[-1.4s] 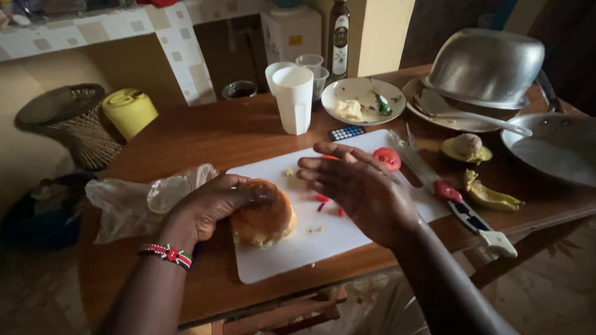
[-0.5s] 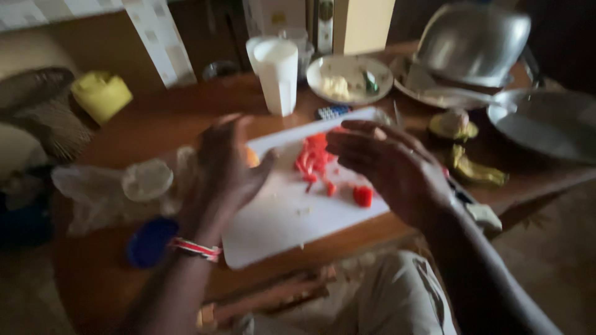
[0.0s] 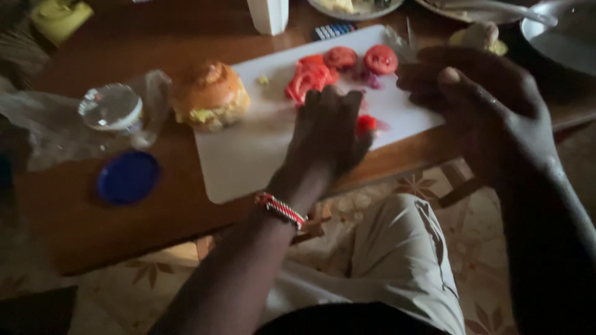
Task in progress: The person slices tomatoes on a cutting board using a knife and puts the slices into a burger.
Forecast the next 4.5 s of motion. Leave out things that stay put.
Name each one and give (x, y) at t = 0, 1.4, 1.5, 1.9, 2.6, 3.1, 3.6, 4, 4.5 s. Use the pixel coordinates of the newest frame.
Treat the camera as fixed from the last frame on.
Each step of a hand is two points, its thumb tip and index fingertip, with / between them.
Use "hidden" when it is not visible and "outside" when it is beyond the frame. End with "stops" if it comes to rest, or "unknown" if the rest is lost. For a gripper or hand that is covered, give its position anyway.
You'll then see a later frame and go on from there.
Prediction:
long kitchen knife: hidden (435, 110) (415, 114) (333, 120) (325, 124) (320, 144) (309, 150) (320, 157) (323, 166)
small tomato chunk: (367, 124) (270, 129) (268, 134) (257, 143) (256, 133) (258, 135) (260, 133) (259, 136) (273, 136)
left hand: (372, 132)/(360, 97) (271, 135)/(278, 122) (266, 137)/(279, 122) (269, 146)/(266, 139) (265, 133)/(259, 121) (267, 135)/(262, 124) (269, 138)/(261, 123) (271, 135)/(263, 124) (283, 137)/(274, 125)
right hand: (449, 75)/(429, 55) (445, 129)/(444, 112) (437, 138)/(427, 122) (338, 141)/(333, 132) (332, 139)/(315, 138) (313, 154)/(302, 108) (310, 159)/(287, 113) (326, 168)/(302, 132) (315, 161)/(293, 130)

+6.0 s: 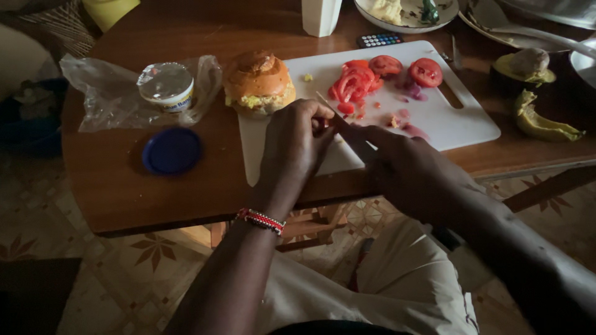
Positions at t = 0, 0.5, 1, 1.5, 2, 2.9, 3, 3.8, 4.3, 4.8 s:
long kitchen knife: (372, 160) (366, 155) (365, 153) (370, 156) (391, 171) (384, 169) (384, 168) (373, 162) stops
small tomato chunk: (328, 125) (326, 124) (327, 122) (328, 122) (329, 124) (338, 126) (337, 123) (338, 124) (340, 118) (336, 115)
right hand: (371, 172)/(354, 133) (369, 166)/(343, 126) (367, 167)/(344, 128) (372, 170)/(355, 140) (384, 173)/(375, 138) (381, 175)/(369, 129) (379, 169)/(370, 128) (374, 174)/(355, 124) (376, 174)/(353, 125) (369, 173)/(346, 126)

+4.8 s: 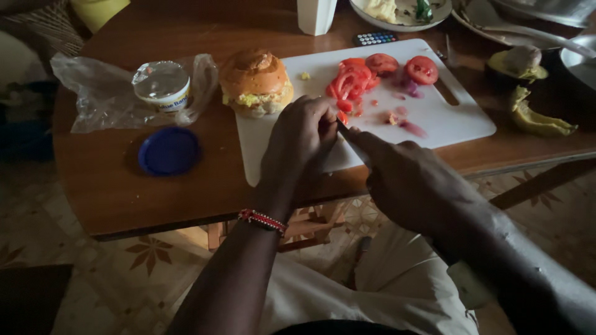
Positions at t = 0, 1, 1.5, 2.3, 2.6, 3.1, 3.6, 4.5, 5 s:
long kitchen knife: (371, 162) (382, 178) (377, 177) (365, 161) (372, 168) (368, 172) (385, 186) (379, 174) (376, 173)
small tomato chunk: (335, 117) (328, 124) (328, 125) (331, 129) (331, 129) (330, 119) (329, 121) (332, 125) (332, 127)
right hand: (369, 174)/(345, 128) (372, 173)/(363, 138) (373, 180)/(361, 137) (368, 161)/(345, 125) (372, 171)/(350, 133) (369, 178)/(354, 149) (379, 182)/(363, 149) (370, 176)/(361, 132) (371, 176)/(362, 135)

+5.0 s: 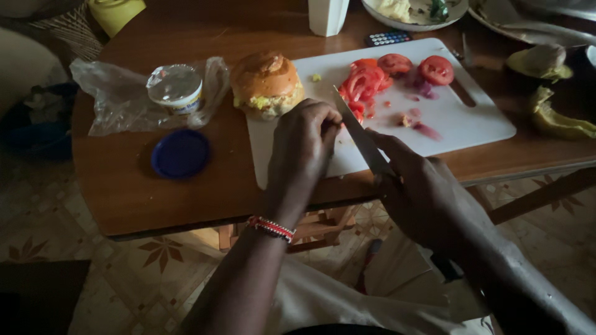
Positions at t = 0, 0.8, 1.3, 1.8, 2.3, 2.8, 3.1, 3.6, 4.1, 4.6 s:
long kitchen knife: (384, 171) (380, 161) (379, 160) (376, 157) (375, 159) (394, 180) (393, 173) (383, 162) (378, 164) (389, 179)
right hand: (378, 175)/(369, 133) (377, 168)/(364, 126) (384, 166)/(361, 125) (376, 166)/(359, 120) (374, 164)/(359, 130) (380, 176)/(368, 145) (387, 170)/(374, 133) (376, 163)/(361, 126) (378, 170)/(353, 124) (384, 181)/(365, 143)

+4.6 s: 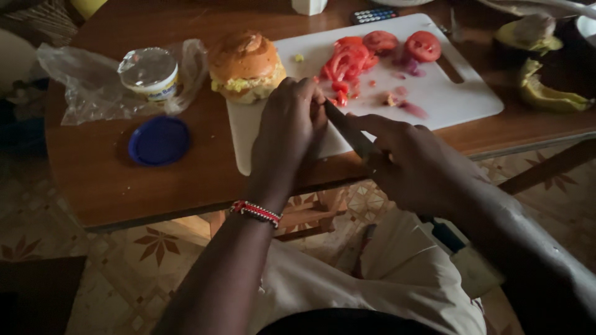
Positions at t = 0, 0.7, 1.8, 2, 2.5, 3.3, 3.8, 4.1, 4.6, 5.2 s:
long kitchen knife: (374, 160) (429, 135) (395, 151) (391, 147) (380, 144) (396, 159) (389, 153) (386, 153) (376, 145) (384, 158)
left hand: (320, 98)/(314, 97) (375, 89)/(371, 64) (334, 101)/(338, 103) (341, 101)/(338, 101) (344, 102)/(335, 102) (336, 99)/(331, 103) (337, 102)/(331, 101) (339, 102)/(331, 100) (336, 104)/(331, 103) (334, 100)/(328, 101)
right hand: (369, 163)/(350, 124) (419, 132)/(412, 84) (387, 148)/(376, 110) (384, 147)/(373, 109) (377, 151)/(364, 122) (386, 151)/(379, 144) (382, 154)/(369, 112) (379, 152)/(366, 119) (369, 150)/(361, 128) (369, 158)/(364, 138)

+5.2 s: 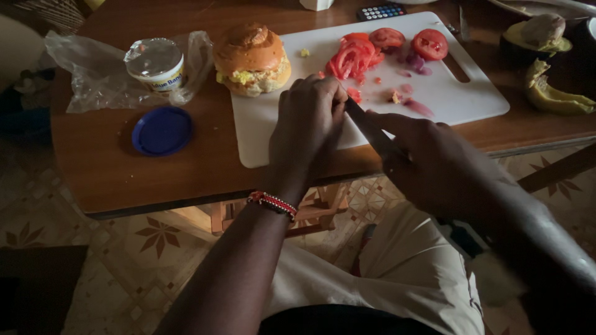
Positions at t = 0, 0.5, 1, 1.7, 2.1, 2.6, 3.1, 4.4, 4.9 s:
long kitchen knife: (393, 156) (397, 161) (392, 149) (388, 148) (401, 162) (390, 148) (383, 146) (384, 152) (431, 137)
left hand: (344, 97)/(337, 98) (343, 99)/(337, 101) (346, 98)/(339, 103) (343, 101)/(339, 103) (341, 99)/(336, 100) (345, 97)/(340, 94) (345, 100)/(341, 96) (339, 99)/(335, 101) (350, 102)/(354, 82)
right hand: (379, 156)/(374, 136) (389, 163)/(380, 137) (392, 150)/(369, 111) (387, 147)/(360, 107) (389, 158)/(375, 121) (384, 146)/(364, 104) (373, 141)/(349, 105) (372, 142)/(354, 113) (419, 136)/(413, 88)

